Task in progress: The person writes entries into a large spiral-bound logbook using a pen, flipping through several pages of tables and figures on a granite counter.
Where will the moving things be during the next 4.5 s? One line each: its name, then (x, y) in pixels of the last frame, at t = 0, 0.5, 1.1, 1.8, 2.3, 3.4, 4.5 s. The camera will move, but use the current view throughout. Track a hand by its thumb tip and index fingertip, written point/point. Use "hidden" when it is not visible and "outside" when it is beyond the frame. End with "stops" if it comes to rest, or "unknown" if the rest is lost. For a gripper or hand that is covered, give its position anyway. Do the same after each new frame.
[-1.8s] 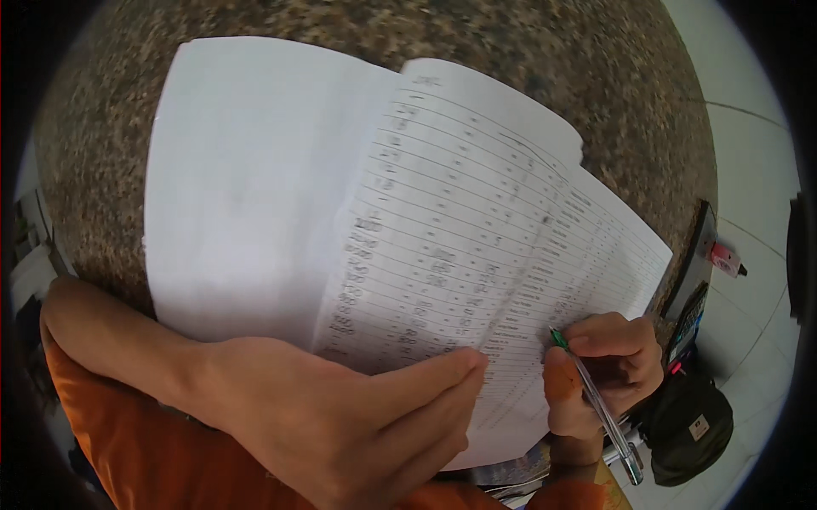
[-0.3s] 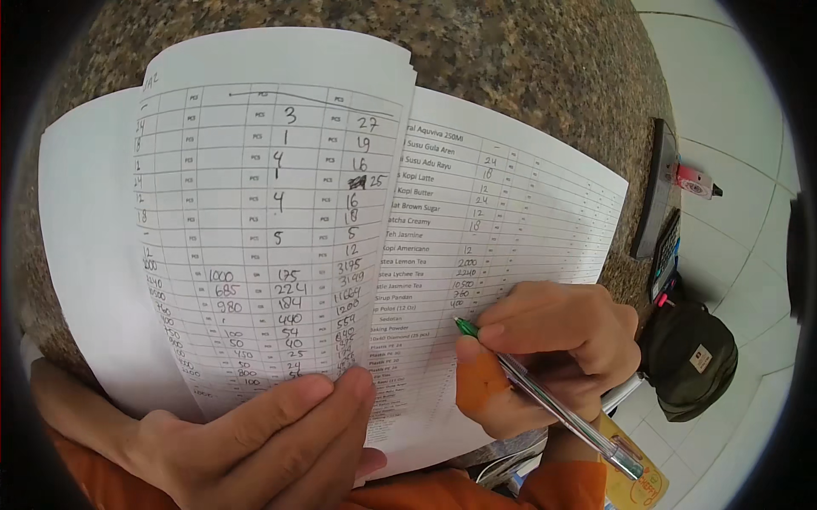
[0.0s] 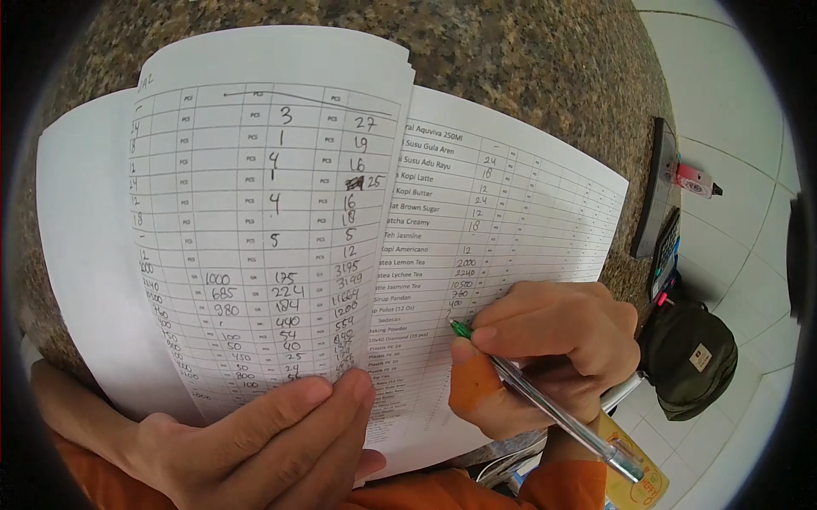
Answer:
clear pen with green tip: (546, 402) (543, 402) (573, 406) (546, 400) (542, 405) (549, 393) (542, 408)
white paper logbook with tables: (336, 261) (335, 263) (282, 261) (317, 262) (337, 258) (294, 263) (340, 263)
left hand: (366, 462)/(356, 417) (359, 460)/(351, 416) (366, 449)/(362, 413) (355, 459)/(345, 419) (361, 458)/(354, 418) (344, 445)/(339, 402) (360, 449)/(365, 414)
right hand: (454, 340)/(489, 343) (453, 337)/(495, 340) (476, 363)/(530, 354) (452, 341)/(490, 337) (451, 344)/(491, 348) (448, 369)/(496, 350) (456, 349)/(493, 349)

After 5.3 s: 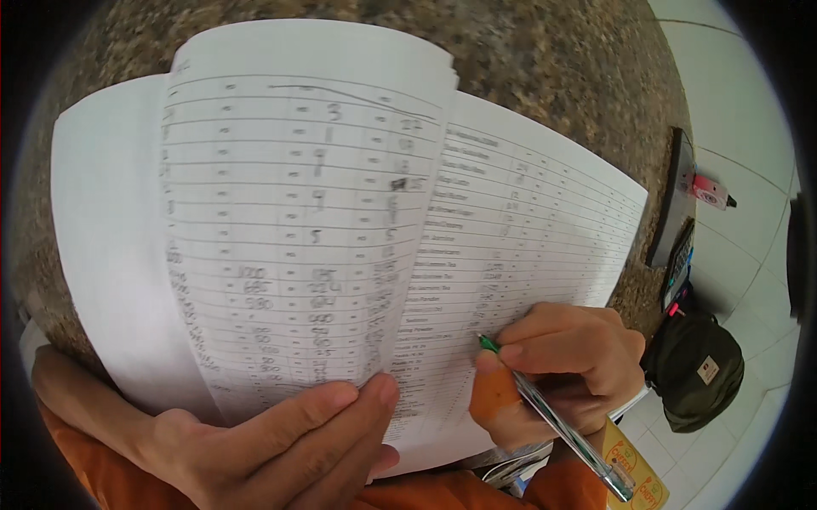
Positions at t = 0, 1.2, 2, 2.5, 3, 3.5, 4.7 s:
clear pen with green tip: (557, 417) (566, 418) (550, 418) (540, 428) (552, 425) (559, 427) (553, 429)
white paper logbook with tables: (351, 255) (314, 265) (325, 274) (344, 268) (351, 269) (356, 267) (336, 294)
left hand: (371, 449)/(376, 413) (395, 428)/(390, 397) (371, 453)/(377, 421) (358, 457)/(363, 422) (369, 460)/(372, 424) (374, 461)/(380, 422) (385, 457)/(361, 423)
right hand: (469, 356)/(513, 357) (490, 362)/(542, 354) (461, 357)/(504, 353) (459, 368)/(491, 378) (471, 366)/(501, 371) (475, 366)/(512, 373) (467, 355)/(505, 357)

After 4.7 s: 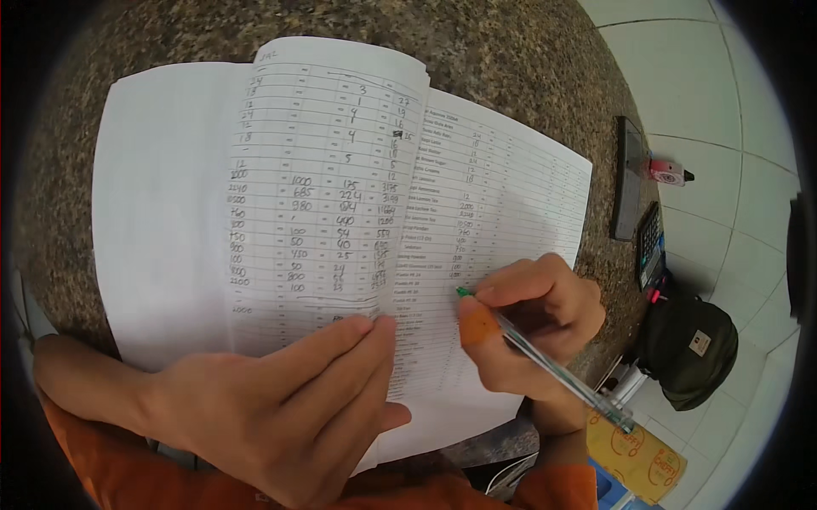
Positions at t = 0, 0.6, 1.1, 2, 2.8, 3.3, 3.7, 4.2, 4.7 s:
clear pen with green tip: (546, 361) (538, 360) (540, 361) (547, 360) (542, 368) (539, 368) (534, 369) (533, 371) (529, 373)
white paper logbook with tables: (347, 249) (363, 236) (362, 238) (356, 243) (328, 242) (330, 240) (357, 236) (361, 242) (360, 244)
left hand: (394, 407)/(370, 366) (388, 412)/(374, 358) (391, 413)/(378, 360) (388, 421)/(362, 372) (382, 409)/(372, 365) (382, 417)/(374, 357) (390, 427)/(379, 360) (404, 427)/(384, 372) (388, 419)/(396, 355)
right hand: (458, 304)/(490, 297) (455, 313)/(490, 305) (456, 314)/(493, 304) (460, 319)/(495, 317) (466, 319)/(498, 310) (469, 316)/(500, 307) (457, 315)/(489, 313) (453, 329)/(482, 329) (449, 330)/(480, 329)

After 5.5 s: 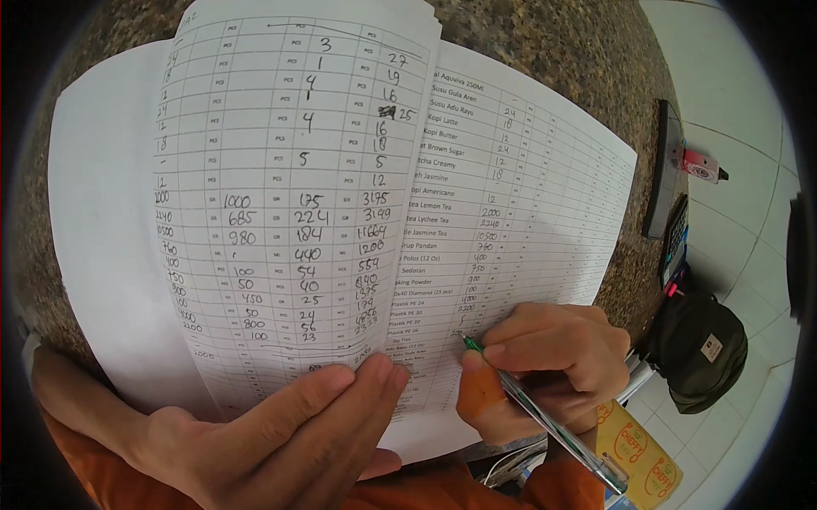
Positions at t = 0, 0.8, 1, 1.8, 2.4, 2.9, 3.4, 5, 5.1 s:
clear pen with green tip: (545, 413) (554, 408) (545, 414) (571, 398) (579, 367) (522, 429) (530, 429) (574, 404) (603, 393)
white paper logbook with tables: (338, 249) (292, 263) (294, 262) (338, 347) (340, 361) (345, 369) (338, 369) (336, 371) (351, 367)
left hand: (381, 450)/(365, 385) (376, 455)/(367, 419) (396, 466)/(375, 434) (325, 300)/(467, 305) (341, 289)/(409, 218) (409, 318)/(580, 154) (391, 316)/(535, 189) (393, 306)/(457, 197) (401, 291)/(396, 197)
right hand: (459, 350)/(497, 357) (477, 364)/(513, 348) (480, 354)/(519, 341) (532, 334)/(549, 322) (514, 322)/(508, 300) (442, 382)/(472, 374) (448, 391)/(482, 381) (532, 380)/(556, 359) (591, 350)/(560, 343)

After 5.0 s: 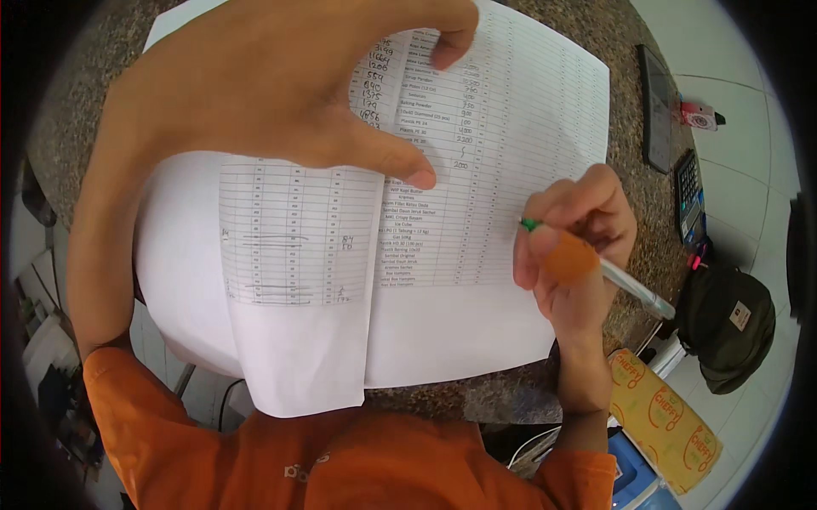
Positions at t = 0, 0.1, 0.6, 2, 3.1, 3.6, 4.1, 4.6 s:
clear pen with green tip: (597, 264) (626, 254) (449, 427) (620, 400) (468, 376) (421, 409) (411, 415) (433, 439)
white paper logbook with tables: (357, 198) (372, 199) (376, 236) (393, 205) (354, 198) (366, 192) (372, 192) (365, 189)
left hand: (413, 148)/(451, 47) (419, 140)/(413, 47) (432, 83)/(519, 11) (480, 72)/outside (423, 114)/(468, 14) (394, 110)/(473, 8) (401, 123)/(482, 14) (383, 129)/(484, 24)
right hand: (548, 231)/(569, 216) (597, 195)/(568, 197) (335, 358)/(392, 354) (593, 316)/(622, 336) (388, 314)/(442, 310) (351, 367)/(400, 372) (340, 377)/(390, 373) (356, 452)/(377, 392)

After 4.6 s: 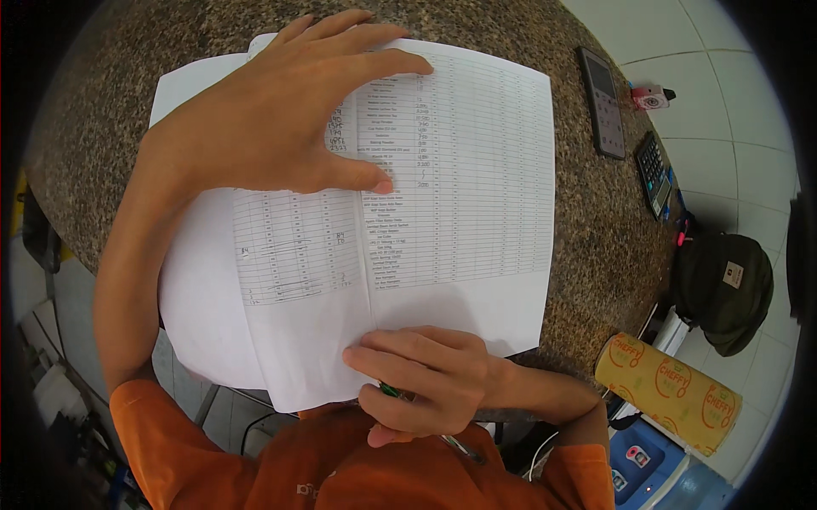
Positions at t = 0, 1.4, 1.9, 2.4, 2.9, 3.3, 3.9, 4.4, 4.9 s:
clear pen with green tip: (431, 423) (608, 290) (501, 316) (443, 360) (453, 364) (527, 287) (552, 244) (522, 293) (514, 307)
white paper logbook with tables: (345, 214) (332, 214) (335, 215) (307, 226) (309, 223) (324, 222) (330, 219) (347, 215) (353, 211)
left hand: (356, 168)/(421, 68) (395, 128)/(350, 114) (413, 114)/(367, 114) (407, 142)/(369, 105) (413, 139)/(375, 118) (413, 127)/(384, 113) (429, 127)/(421, 106) (411, 133)/(411, 108) (411, 136)/(411, 108)
right hand: (363, 440)/(377, 387) (574, 225)/(534, 255) (488, 316)/(459, 278) (386, 391)/(418, 337) (394, 385)/(427, 332) (593, 259)/(484, 258) (511, 209)/(510, 194) (438, 274)/(464, 248) (440, 262)/(465, 259)

